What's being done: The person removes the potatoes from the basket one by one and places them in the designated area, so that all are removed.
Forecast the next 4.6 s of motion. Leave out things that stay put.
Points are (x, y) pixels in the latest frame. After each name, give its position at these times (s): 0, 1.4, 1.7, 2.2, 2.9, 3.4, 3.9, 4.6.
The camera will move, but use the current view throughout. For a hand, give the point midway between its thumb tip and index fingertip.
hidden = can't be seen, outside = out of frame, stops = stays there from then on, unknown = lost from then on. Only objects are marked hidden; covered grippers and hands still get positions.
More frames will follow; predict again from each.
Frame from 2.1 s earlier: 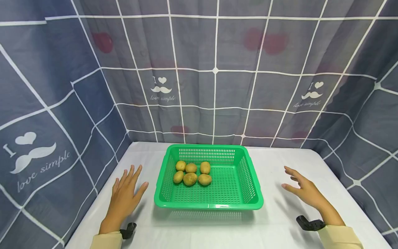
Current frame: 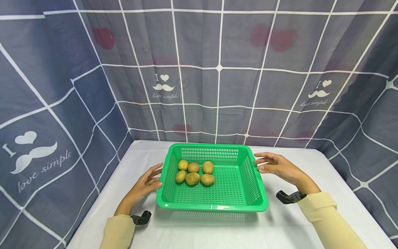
right hand: (258, 163) (235, 156) (229, 157) (218, 164) (210, 172) (208, 179) (205, 181) (206, 183)

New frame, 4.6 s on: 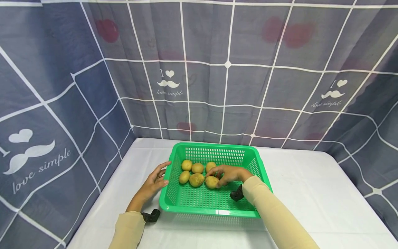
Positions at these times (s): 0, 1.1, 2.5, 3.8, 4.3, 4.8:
smooth yellow potato: (212, 182) (214, 170) (231, 155) (260, 158) (271, 157) (277, 165)
right hand: (210, 185) (214, 172) (230, 158) (258, 160) (270, 159) (277, 166)

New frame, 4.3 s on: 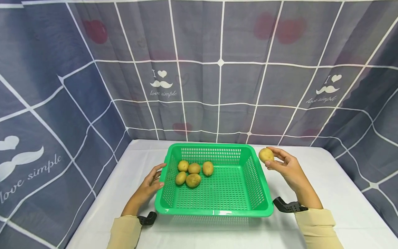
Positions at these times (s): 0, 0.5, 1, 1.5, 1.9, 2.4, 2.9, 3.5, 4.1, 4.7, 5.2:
smooth yellow potato: (266, 156) (273, 163) (273, 169) (269, 172) stops
right hand: (266, 157) (273, 164) (272, 169) (270, 173) (269, 174) (269, 174) (272, 174) (278, 173) (271, 170) (265, 171) (254, 171)

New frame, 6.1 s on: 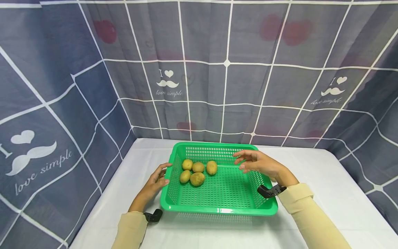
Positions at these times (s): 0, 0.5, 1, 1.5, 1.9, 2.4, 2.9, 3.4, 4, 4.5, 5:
right hand: (236, 163) (228, 161) (222, 160) (213, 162) (209, 163) (200, 172) (198, 176) (196, 179) stops

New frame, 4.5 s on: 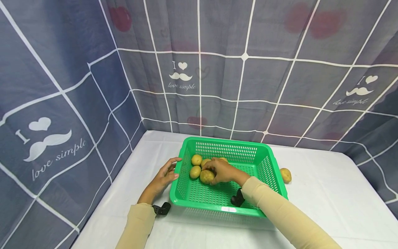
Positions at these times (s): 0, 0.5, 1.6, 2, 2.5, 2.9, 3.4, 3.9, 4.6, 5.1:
large brown-spotted potato: (207, 176) (208, 176) (214, 172) (219, 167) (230, 157) (238, 155) (249, 153) (266, 152) (283, 156) (293, 164)
right hand: (206, 180) (206, 179) (212, 175) (217, 169) (229, 160) (236, 157) (248, 154) (262, 154) (280, 157) (292, 164)

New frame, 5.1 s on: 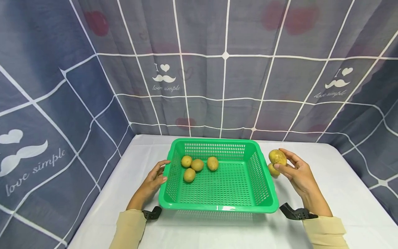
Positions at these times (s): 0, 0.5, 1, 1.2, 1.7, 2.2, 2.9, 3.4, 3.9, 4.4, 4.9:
large brown-spotted potato: (277, 158) (283, 163) (288, 166) (288, 167) (288, 169) (287, 170) (286, 170) (286, 169) (286, 169) (286, 169) hidden
right hand: (277, 159) (283, 164) (288, 167) (288, 167) (289, 171) (288, 172) (289, 172) (293, 169) (283, 170) (276, 169) (264, 166)

